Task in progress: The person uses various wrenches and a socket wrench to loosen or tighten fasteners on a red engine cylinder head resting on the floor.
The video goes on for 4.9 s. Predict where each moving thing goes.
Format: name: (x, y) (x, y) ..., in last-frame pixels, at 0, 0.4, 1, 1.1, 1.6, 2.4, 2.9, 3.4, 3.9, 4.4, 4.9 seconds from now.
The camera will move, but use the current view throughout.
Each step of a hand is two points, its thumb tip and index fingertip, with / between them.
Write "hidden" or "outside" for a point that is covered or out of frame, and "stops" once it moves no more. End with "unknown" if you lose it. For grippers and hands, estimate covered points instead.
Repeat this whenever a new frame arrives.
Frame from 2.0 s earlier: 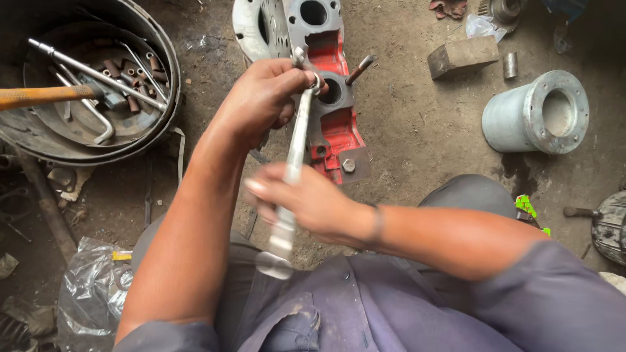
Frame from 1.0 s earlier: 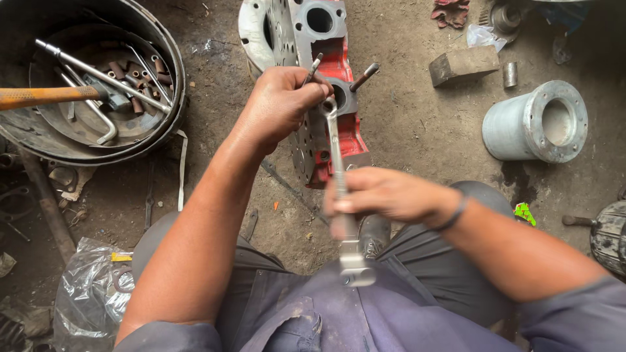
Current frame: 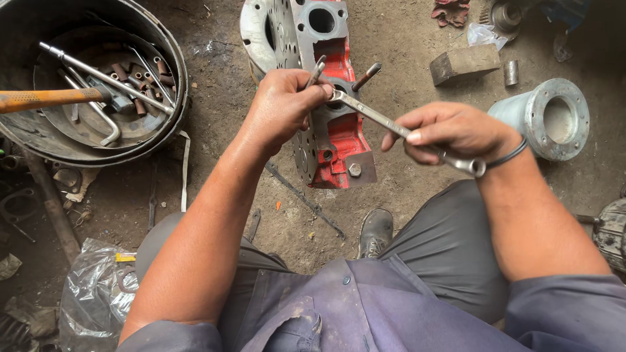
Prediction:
long silver double ring wrench: (404, 132) (347, 173) (385, 157) (377, 156) (341, 182) (309, 180) (384, 150) (288, 170) (400, 158) (398, 139) (290, 168)
right hand: (411, 135)/(389, 146) (343, 174)/(337, 186) (381, 159)/(368, 173) (373, 163)/(363, 177) (338, 184)/(326, 199) (270, 190)/(273, 211) (369, 157)/(367, 164) (257, 167)/(260, 178) (389, 182)/(385, 192) (396, 137)/(382, 151) (292, 165)/(276, 175)

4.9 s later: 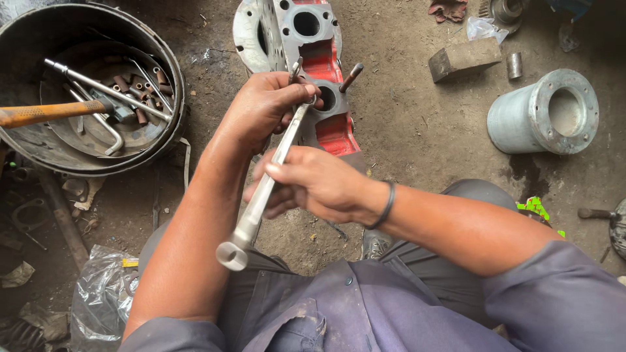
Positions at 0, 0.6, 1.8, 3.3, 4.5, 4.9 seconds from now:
long silver double ring wrench: (274, 170) (328, 168) (317, 175) (383, 126) (387, 113) (386, 92)
left hand: (312, 87)/(315, 99) (307, 87)/(313, 94) (307, 87)/(317, 93) (313, 92)/(313, 96) (309, 92)/(304, 100) (307, 91)/(301, 100)
right hand: (275, 168)/(261, 178) (300, 164)/(302, 179) (291, 155)/(293, 173) (359, 135)/(358, 142) (369, 116)/(366, 140) (380, 94)/(381, 109)

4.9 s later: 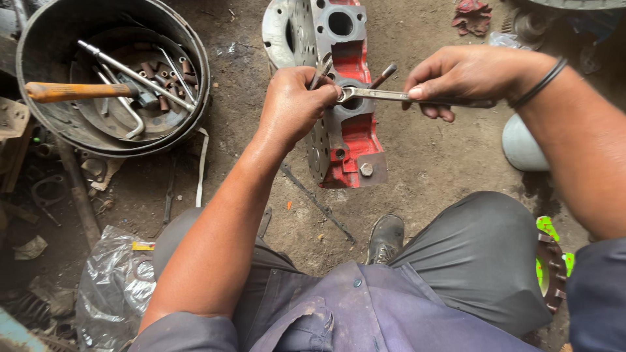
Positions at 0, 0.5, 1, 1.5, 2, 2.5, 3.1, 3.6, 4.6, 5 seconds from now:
long silver double ring wrench: (415, 98) (399, 144) (362, 171) (410, 124) (410, 110) (404, 113) (383, 150) (367, 159) (395, 164) (386, 173)
short silver open-end wrench: (315, 83) (317, 81) (315, 75) (318, 86) (290, 99) (294, 113) (295, 114) (294, 114) (310, 148) (326, 157)
left hand: (337, 89)/(329, 98) (340, 89)/(333, 99) (340, 89)/(333, 98) (335, 89)/(328, 104) (305, 86)/(306, 104) (301, 104)/(308, 110) (300, 106)/(310, 110) (299, 106)/(310, 110) (321, 123)/(326, 120) (335, 133)/(341, 127)
right hand: (409, 99)/(407, 114) (391, 148)/(390, 163) (359, 158)/(349, 179) (401, 124)/(391, 144) (401, 112)/(397, 130) (392, 113)/(396, 125) (374, 145)/(368, 160) (358, 162)/(352, 171) (401, 172)/(383, 170) (390, 179)/(373, 177)

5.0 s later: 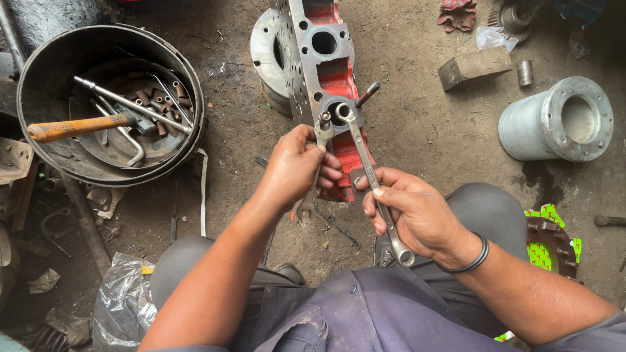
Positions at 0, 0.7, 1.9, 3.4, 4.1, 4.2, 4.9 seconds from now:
long silver double ring wrench: (373, 182) (346, 198) (301, 186) (299, 175) (299, 174) (303, 174) (315, 184)
short silver open-end wrench: (314, 170) (321, 167) (322, 160) (320, 158) (319, 158) (321, 159) (314, 158)
left hand: (320, 146)/(327, 140) (321, 140)/(332, 132) (310, 122)/(330, 133) (315, 150)/(313, 155) (310, 182)/(300, 138) (308, 182)/(274, 136) (334, 200)/(286, 158)
right hand: (377, 188)/(361, 187) (349, 202)/(336, 197) (307, 176)/(288, 197) (327, 140)/(297, 148) (325, 132)/(298, 146) (321, 137)/(293, 157) (310, 144)/(300, 179)

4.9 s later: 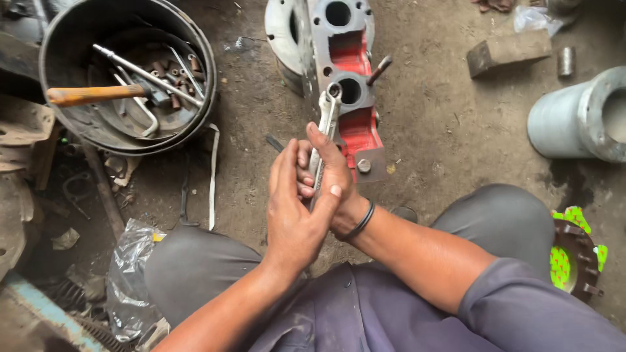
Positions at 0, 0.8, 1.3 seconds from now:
long silver double ring wrench: (320, 171) (314, 174) (282, 156)
short silver open-end wrench: (321, 145) (323, 152) (307, 137)
left hand: (338, 190)/(292, 143) (324, 117)/(317, 125) (304, 99)/(299, 94)
right hand: (318, 129)/(305, 166) (317, 154)/(298, 162) (293, 153)/(289, 161)

